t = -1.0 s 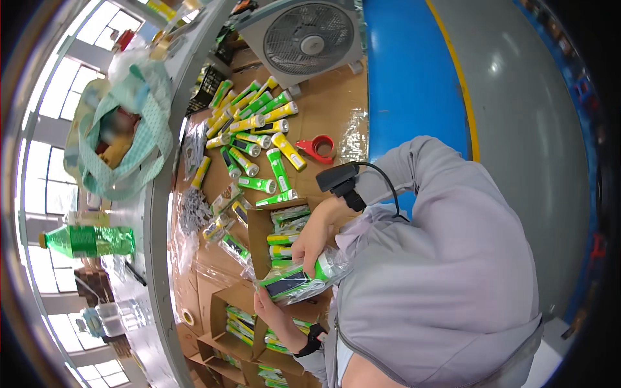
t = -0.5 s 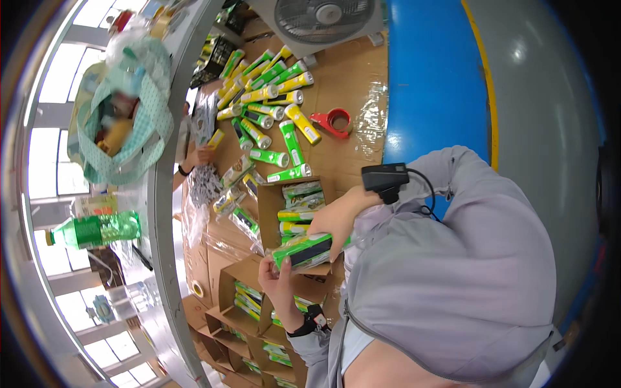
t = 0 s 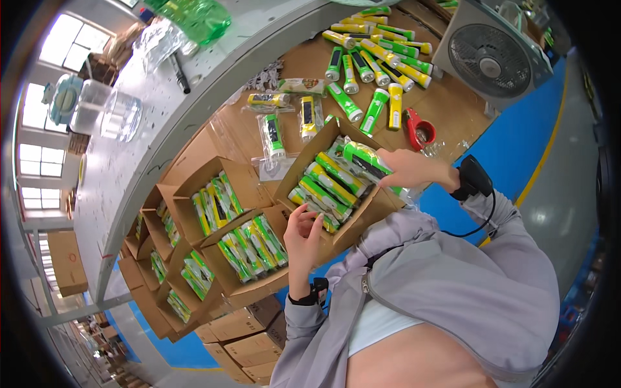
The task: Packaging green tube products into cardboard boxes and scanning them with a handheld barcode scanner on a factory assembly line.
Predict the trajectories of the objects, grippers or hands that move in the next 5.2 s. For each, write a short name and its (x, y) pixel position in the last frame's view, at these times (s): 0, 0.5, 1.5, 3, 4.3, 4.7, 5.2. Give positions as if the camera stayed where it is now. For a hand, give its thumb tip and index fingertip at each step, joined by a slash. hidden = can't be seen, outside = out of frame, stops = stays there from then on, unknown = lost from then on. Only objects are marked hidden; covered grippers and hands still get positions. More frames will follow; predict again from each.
green flashlight in clear plastic bag: (367, 162) (360, 170) (366, 157) (347, 158) (352, 157) stops
green flashlight in clear plastic bag: (273, 135) (273, 135) (273, 135) (282, 138) (348, 227) (325, 223) (368, 241)
left hand: (321, 218)/(309, 205) (331, 221)/(318, 211) (382, 192)/(364, 174) (287, 144)/(287, 150) (347, 226)/(335, 207) (325, 232)/(310, 214) (377, 249)/(373, 231)
right hand: (381, 188)/(384, 167) (371, 154)/(365, 152) (353, 162)/(355, 161) (359, 167)/(364, 156) (355, 258)/(348, 239) (332, 254)/(341, 228) (361, 276)/(352, 258)

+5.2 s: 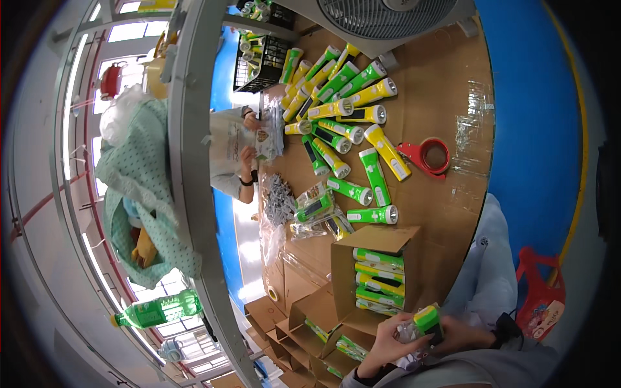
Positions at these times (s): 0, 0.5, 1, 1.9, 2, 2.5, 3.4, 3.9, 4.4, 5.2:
green flashlight in clear plastic bag: (424, 325) (435, 307) (444, 295) (431, 290) (424, 300) (402, 316) (363, 316) (378, 292) (379, 226) (394, 207)
yellow flashlight: (387, 152) (387, 152) (387, 152) (387, 152) (387, 152) (376, 144) (343, 137) stops
green flashlight: (376, 178) (376, 178) (376, 178) (376, 178) (376, 178) (362, 159) (324, 150) stops
green flashlight: (372, 215) (372, 215) (372, 215) (372, 215) (372, 215) (348, 196) (319, 180) stops
green flashlight: (349, 190) (349, 190) (349, 190) (349, 190) (349, 190) (337, 179) (306, 170) stops
left hand: (427, 337)/(421, 319) (454, 311)/(447, 294) (460, 297)/(453, 283) (458, 282)/(440, 273) (451, 290)/(432, 282) (427, 298)/(405, 297) (342, 307)/(342, 303) (361, 307)/(363, 294) (384, 304)/(386, 295) (359, 305)/(342, 304)
right hand: (427, 356)/(420, 339) (443, 329)/(431, 317) (446, 314)/(433, 303) (456, 240)/(440, 227) (418, 220)/(408, 190) (361, 208)/(347, 184) (377, 272)/(373, 253) (398, 308)/(387, 283) (393, 232)/(381, 221) (427, 214)/(425, 209)

